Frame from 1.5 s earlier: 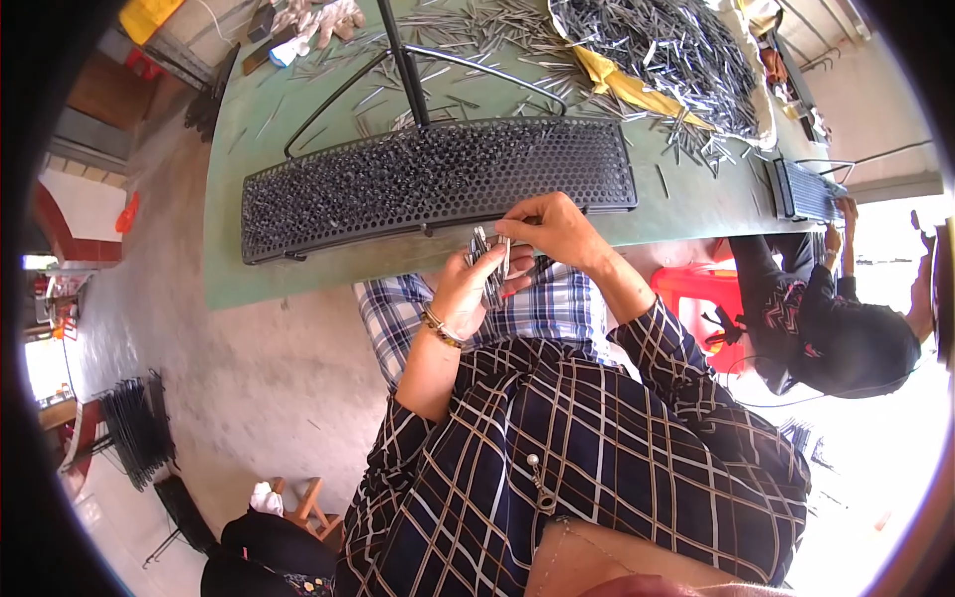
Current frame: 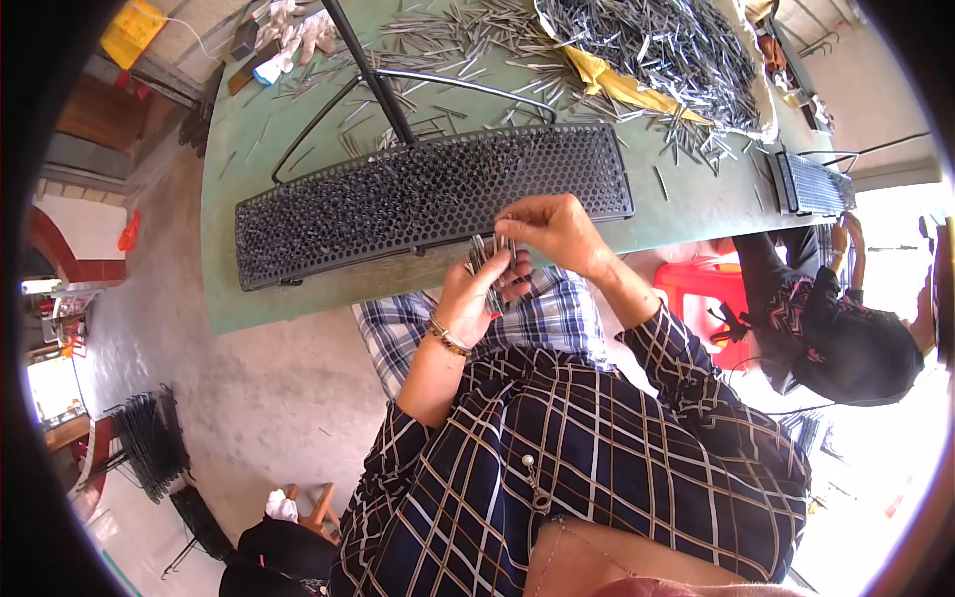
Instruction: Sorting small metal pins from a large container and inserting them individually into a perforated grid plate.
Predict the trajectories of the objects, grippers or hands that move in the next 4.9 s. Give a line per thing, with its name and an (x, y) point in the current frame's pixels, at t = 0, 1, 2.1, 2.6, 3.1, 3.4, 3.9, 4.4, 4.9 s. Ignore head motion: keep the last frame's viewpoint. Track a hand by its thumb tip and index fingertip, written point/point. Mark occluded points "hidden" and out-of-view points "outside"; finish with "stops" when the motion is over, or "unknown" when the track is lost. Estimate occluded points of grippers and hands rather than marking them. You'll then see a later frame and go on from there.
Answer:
bundle of metal pins: (491, 272) (511, 256) (521, 262) stops
left hand: (498, 247)/(510, 245) (525, 243)/(536, 242) (538, 247)/(546, 249) (539, 250)/(545, 247) (537, 249)/(544, 244) (544, 241)/(553, 235) (536, 245)/(547, 241) stops
right hand: (506, 223)/(504, 218) (536, 232)/(534, 230) (542, 130)/(546, 115) (538, 142)/(539, 127) (548, 164)/(551, 154) (544, 220)/(543, 219) (559, 131)/(562, 117) (550, 141)/(552, 129) (549, 145)/(552, 134)

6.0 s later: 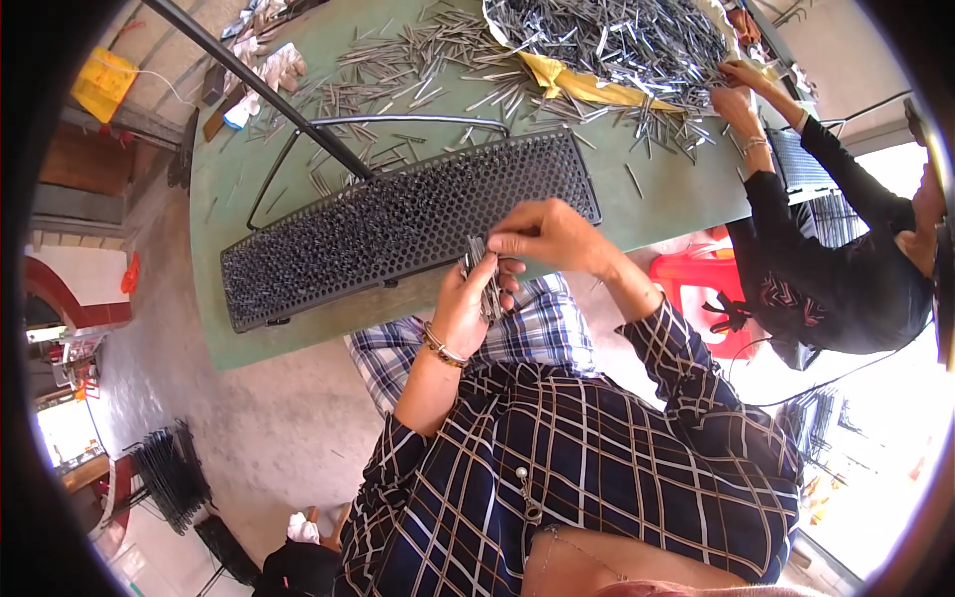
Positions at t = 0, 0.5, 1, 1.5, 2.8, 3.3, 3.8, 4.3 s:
right hand: (501, 234)/(503, 231) (504, 212)/(504, 211) (495, 155)/(499, 146) (492, 168)/(492, 154) (527, 152)/(527, 151) (518, 154)/(516, 141) (518, 157)/(511, 145) (515, 165)/(511, 153)

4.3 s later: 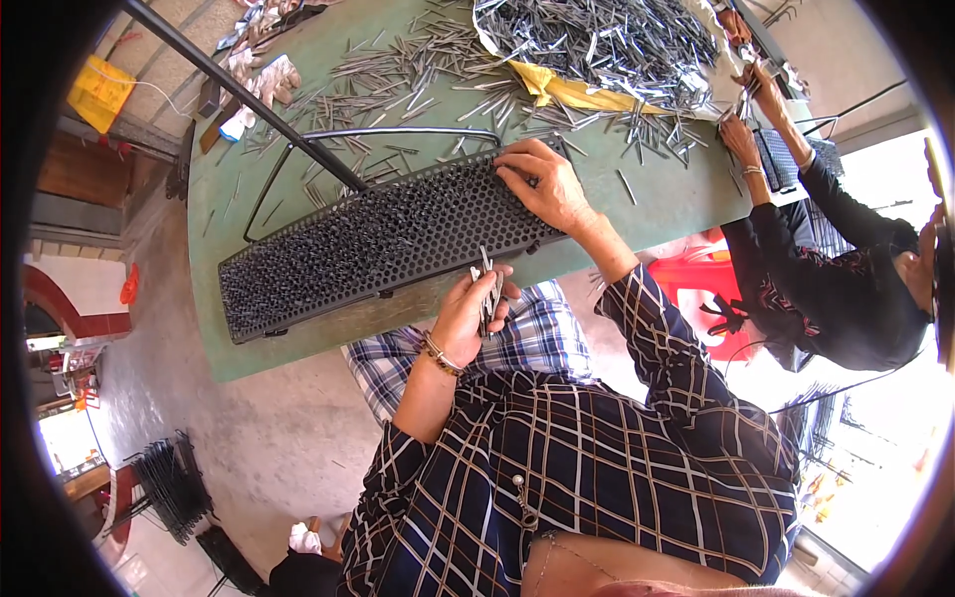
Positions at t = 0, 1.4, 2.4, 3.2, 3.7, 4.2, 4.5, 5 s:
right hand: (505, 174)/(501, 163) (475, 187)/(476, 174) (499, 166)/(500, 163) (487, 190)/(488, 171) (493, 216)/(493, 219) (503, 162)/(501, 154) (500, 174)/(496, 163) (496, 185)/(492, 170)

